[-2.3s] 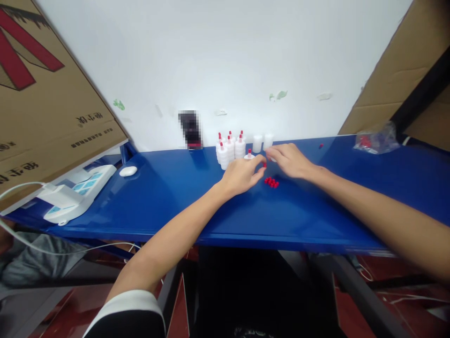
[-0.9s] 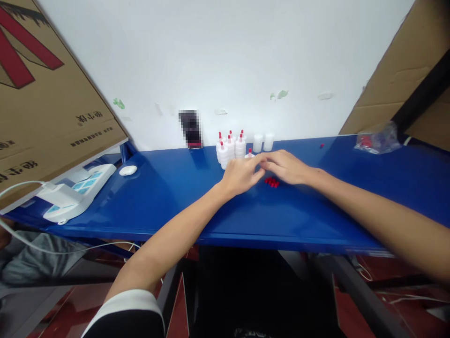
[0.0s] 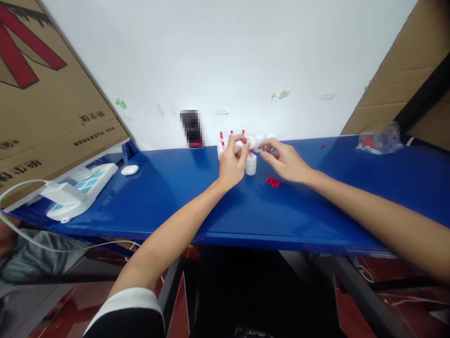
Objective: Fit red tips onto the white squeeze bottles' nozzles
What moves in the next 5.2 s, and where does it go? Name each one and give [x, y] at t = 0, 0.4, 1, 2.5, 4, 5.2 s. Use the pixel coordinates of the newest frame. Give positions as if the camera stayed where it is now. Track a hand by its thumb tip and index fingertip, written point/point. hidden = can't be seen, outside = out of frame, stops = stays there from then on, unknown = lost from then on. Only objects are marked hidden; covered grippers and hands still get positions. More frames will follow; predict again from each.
white squeeze bottle with red tip: [251, 164] [251, 164] [248, 163] [236, 154] stops
white squeeze bottle: [270, 138] [270, 138] [270, 138] [269, 141] [274, 157] [275, 156]
left hand: [249, 144]/[248, 143] [249, 145]/[249, 144] [251, 148]/[250, 146] [268, 181]/[274, 177] [263, 171]/[255, 183] [268, 183]/[274, 182]
right hand: [260, 153]/[258, 152] [260, 166]/[256, 167] [260, 169]/[251, 165] [271, 136]/[277, 131] [272, 150]/[271, 156] [272, 150]/[272, 156]

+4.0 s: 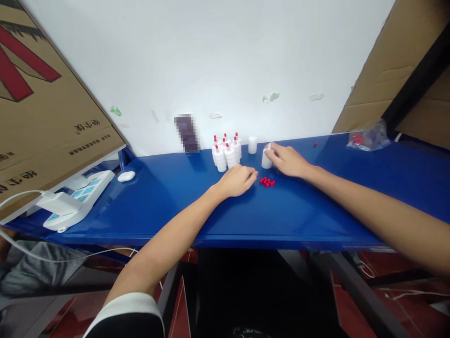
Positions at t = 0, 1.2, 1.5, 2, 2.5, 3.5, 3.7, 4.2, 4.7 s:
left hand: [257, 172]/[250, 184] [263, 184]/[269, 183] [259, 184]/[264, 180] [261, 184]/[269, 182] [261, 187]/[265, 185] [259, 185]/[264, 186] [257, 183]/[260, 183] [257, 177]/[255, 179] [251, 169]/[248, 177]

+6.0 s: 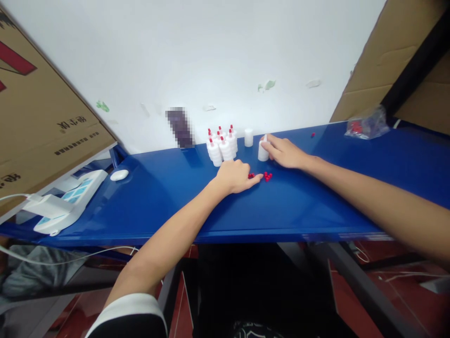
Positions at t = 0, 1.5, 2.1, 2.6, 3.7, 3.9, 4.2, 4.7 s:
small red nozzle tip: [251, 176] [250, 175] [251, 175] [253, 174] [255, 172] [254, 169] [254, 164] [253, 156]
left hand: [264, 176]/[242, 181] [257, 175]/[246, 176] [258, 175]/[247, 178] [258, 176]/[248, 178] [257, 173]/[245, 182] [254, 163]/[240, 173] stops
right hand: [261, 143]/[261, 149] [261, 143]/[262, 149] [261, 143]/[262, 149] [261, 143]/[262, 149] [259, 149]/[263, 150] [258, 155]/[258, 152] [262, 159]/[257, 155] [262, 163]/[257, 161]

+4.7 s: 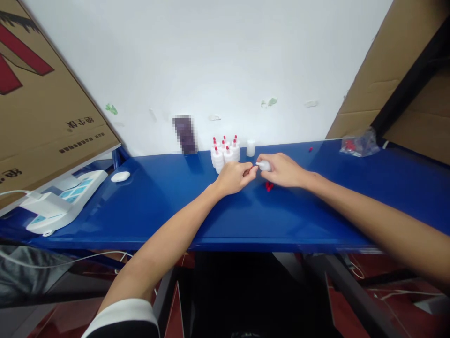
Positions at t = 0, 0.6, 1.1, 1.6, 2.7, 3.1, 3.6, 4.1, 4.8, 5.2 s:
small red nozzle tip: [256, 165] [251, 165] [257, 161] [261, 157] hidden hidden hidden hidden [264, 153] hidden
left hand: [256, 168]/[244, 179] [256, 164]/[244, 176] [261, 178]/[250, 186] [261, 179]/[244, 188] [261, 174]/[250, 183] [264, 173]/[254, 178] [263, 177]/[254, 178] [263, 180]/[252, 181] [269, 175]/[257, 179] [266, 172]/[257, 179]
right hand: [263, 173]/[259, 170] [258, 174]/[255, 169] [255, 169]/[267, 177] [263, 167]/[260, 161] [259, 158]/[271, 170] [257, 168]/[266, 180] [252, 176]/[261, 183] [257, 180]/[269, 184] [263, 165]/[262, 159] [256, 170]/[256, 158]

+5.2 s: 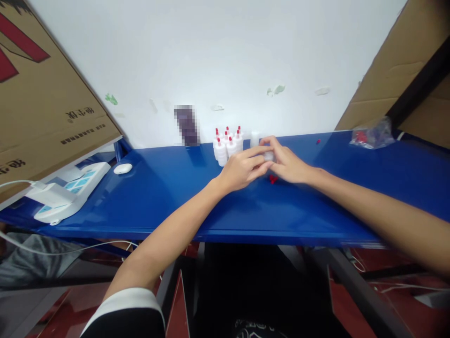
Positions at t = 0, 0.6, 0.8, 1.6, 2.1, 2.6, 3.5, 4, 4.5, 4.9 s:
white squeeze bottle: [269, 157] [255, 169] [256, 169] [255, 170] [254, 169] [254, 169] hidden hidden [254, 169] [254, 169]
left hand: [271, 165]/[261, 172] [261, 158]/[256, 165] [264, 161]/[256, 169] [264, 161]/[249, 170] [258, 155]/[247, 167] [258, 155]/[247, 168] [272, 175]/[261, 173] [267, 169]/[258, 169] [259, 162]/[252, 160] [251, 152]/[256, 153]
right hand: [260, 163]/[260, 150] [257, 164]/[258, 159] [258, 167]/[257, 164] [260, 172]/[256, 165] [259, 170]/[258, 166] [263, 160]/[254, 152] [260, 176]/[241, 158] [265, 166]/[251, 149] [268, 155]/[267, 141] [264, 150]/[259, 151]

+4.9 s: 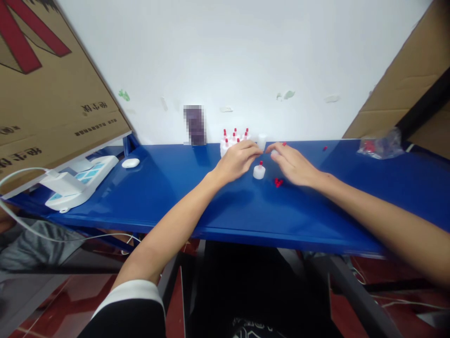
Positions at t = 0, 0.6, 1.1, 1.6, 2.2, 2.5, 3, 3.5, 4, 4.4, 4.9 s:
left hand: [258, 154]/[263, 155] [259, 151]/[265, 149] [270, 160]/[276, 160] [273, 161]/[279, 160] [274, 164]/[280, 163] [272, 164]/[283, 160] [268, 156]/[271, 149] [266, 155]/[271, 150] [263, 152]/[267, 149] stops
right hand: [271, 153]/[265, 154] [256, 166]/[260, 159] [272, 160]/[268, 140] [268, 167]/[260, 145] [271, 165]/[262, 144] [273, 162]/[262, 149] [280, 152]/[276, 152] [272, 153]/[276, 146] [271, 155]/[260, 146] [261, 160]/[256, 140] [262, 150]/[273, 147]

